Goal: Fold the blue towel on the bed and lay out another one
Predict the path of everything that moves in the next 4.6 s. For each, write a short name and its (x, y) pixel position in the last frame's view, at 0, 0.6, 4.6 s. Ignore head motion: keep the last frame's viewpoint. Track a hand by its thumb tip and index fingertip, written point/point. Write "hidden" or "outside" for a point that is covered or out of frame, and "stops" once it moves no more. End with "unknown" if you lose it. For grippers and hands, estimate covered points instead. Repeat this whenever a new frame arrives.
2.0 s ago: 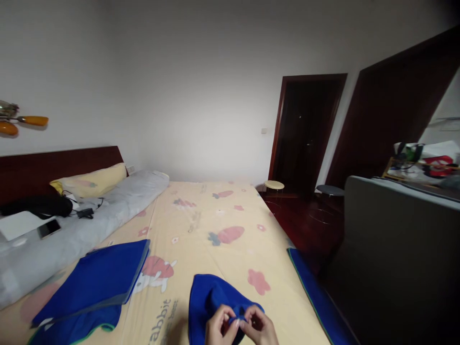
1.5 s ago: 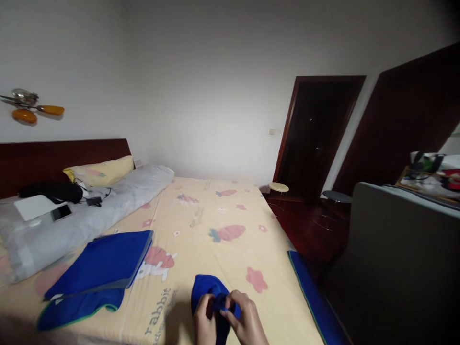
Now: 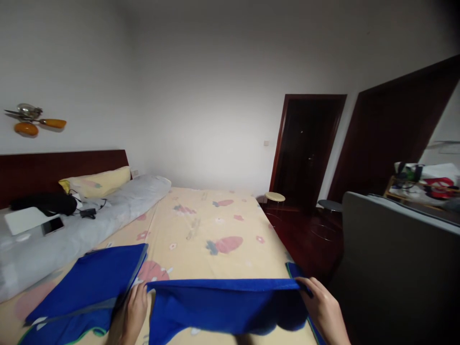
blue towel: (224, 305) (221, 311) (218, 314)
left hand: (146, 290)/(148, 284) (137, 271)/(137, 270) (158, 337)/(159, 319)
right hand: (298, 288)/(294, 281) (315, 306)/(318, 312) outside

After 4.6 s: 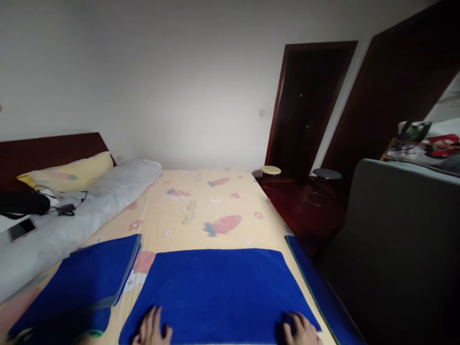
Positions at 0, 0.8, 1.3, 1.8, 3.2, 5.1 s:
blue towel: (221, 295) (221, 295) (221, 295) (221, 295) (221, 295) (218, 254)
left hand: (163, 323)/(162, 304) (143, 315)/(144, 298) (209, 296)/(213, 280) (158, 300)/(159, 283) (215, 266)/(216, 254) (188, 208)/(188, 206)
right hand: (285, 318)/(285, 311) (301, 313)/(302, 301) (227, 302)/(221, 286) (271, 288)/(272, 277) (222, 267)/(220, 255) (264, 252)/(258, 250)

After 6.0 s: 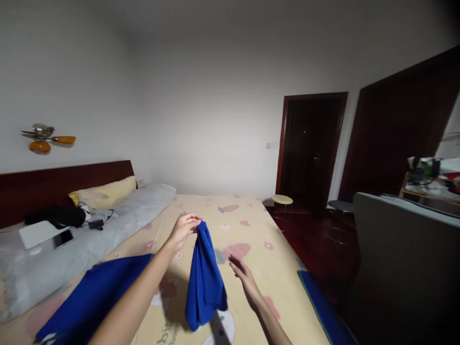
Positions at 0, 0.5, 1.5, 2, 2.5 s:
blue towel: (205, 280) (222, 300) (223, 299) (220, 302) (221, 294)
left hand: (202, 222)/(200, 220) (225, 242)/(226, 238) (168, 274)/(165, 271) (150, 276)/(148, 270) (164, 275)/(165, 276)
right hand: (232, 265)/(229, 257) (226, 241)/(219, 241) (269, 278)/(271, 277) (304, 288)/(303, 285) (291, 284)/(285, 285)

